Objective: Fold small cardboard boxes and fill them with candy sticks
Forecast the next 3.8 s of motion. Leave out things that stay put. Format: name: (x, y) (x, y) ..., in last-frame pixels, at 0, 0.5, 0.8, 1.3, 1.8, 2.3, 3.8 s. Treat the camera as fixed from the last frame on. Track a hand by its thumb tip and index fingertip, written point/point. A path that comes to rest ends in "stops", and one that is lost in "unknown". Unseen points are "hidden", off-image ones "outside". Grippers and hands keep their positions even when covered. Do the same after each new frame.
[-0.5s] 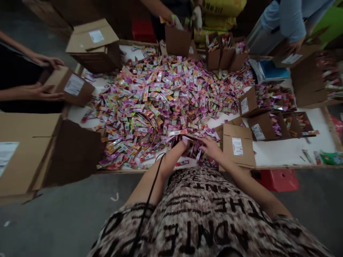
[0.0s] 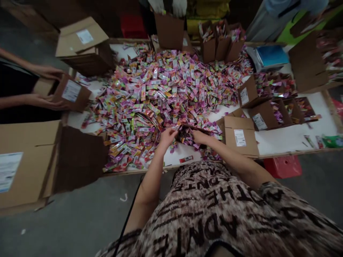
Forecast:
small cardboard box with white label: (190, 136) (195, 137) (225, 111) (246, 87) stops
small cardboard box with white label: (240, 136) (240, 136) (240, 136) (240, 136) (237, 137) (229, 134) (189, 151)
left hand: (176, 131)/(176, 131) (178, 131)/(184, 134) (202, 104)/(211, 106) (222, 128)/(220, 129) (227, 139)/(224, 138) (217, 145)/(212, 145) (181, 160)/(183, 154)
right hand: (191, 139)/(189, 137) (203, 151)/(199, 147) (229, 121)/(226, 118) (239, 89)/(241, 88) (248, 149)/(250, 148) (253, 145)/(251, 146) (199, 156)/(196, 148)

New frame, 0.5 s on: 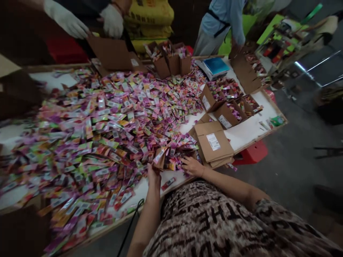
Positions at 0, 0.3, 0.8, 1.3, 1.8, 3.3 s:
small cardboard box with white label: (170, 158) (191, 124) (203, 96) stops
small cardboard box with white label: (213, 141) (213, 141) (213, 141) (211, 142) (202, 144) (167, 180)
left hand: (149, 160)/(158, 159) (167, 124)/(177, 122) (196, 139)/(193, 140) (204, 148)/(200, 148) (194, 159)/(190, 160) (158, 197)/(159, 186)
right hand: (182, 171)/(177, 168) (196, 135)/(193, 132) (198, 100)/(200, 98) (224, 151)/(225, 149) (224, 149)/(224, 149) (178, 180)/(174, 173)

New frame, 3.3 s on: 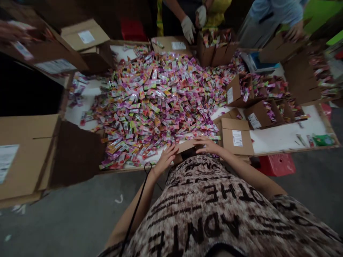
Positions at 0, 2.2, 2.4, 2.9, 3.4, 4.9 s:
small cardboard box with white label: (187, 148) (178, 138) (182, 138) (190, 143) (190, 143) (188, 140)
left hand: (179, 156)/(181, 151) (183, 146)/(168, 130) (183, 146)/(174, 129) (178, 141)/(175, 134) (178, 144)/(178, 138) (191, 142)/(192, 142)

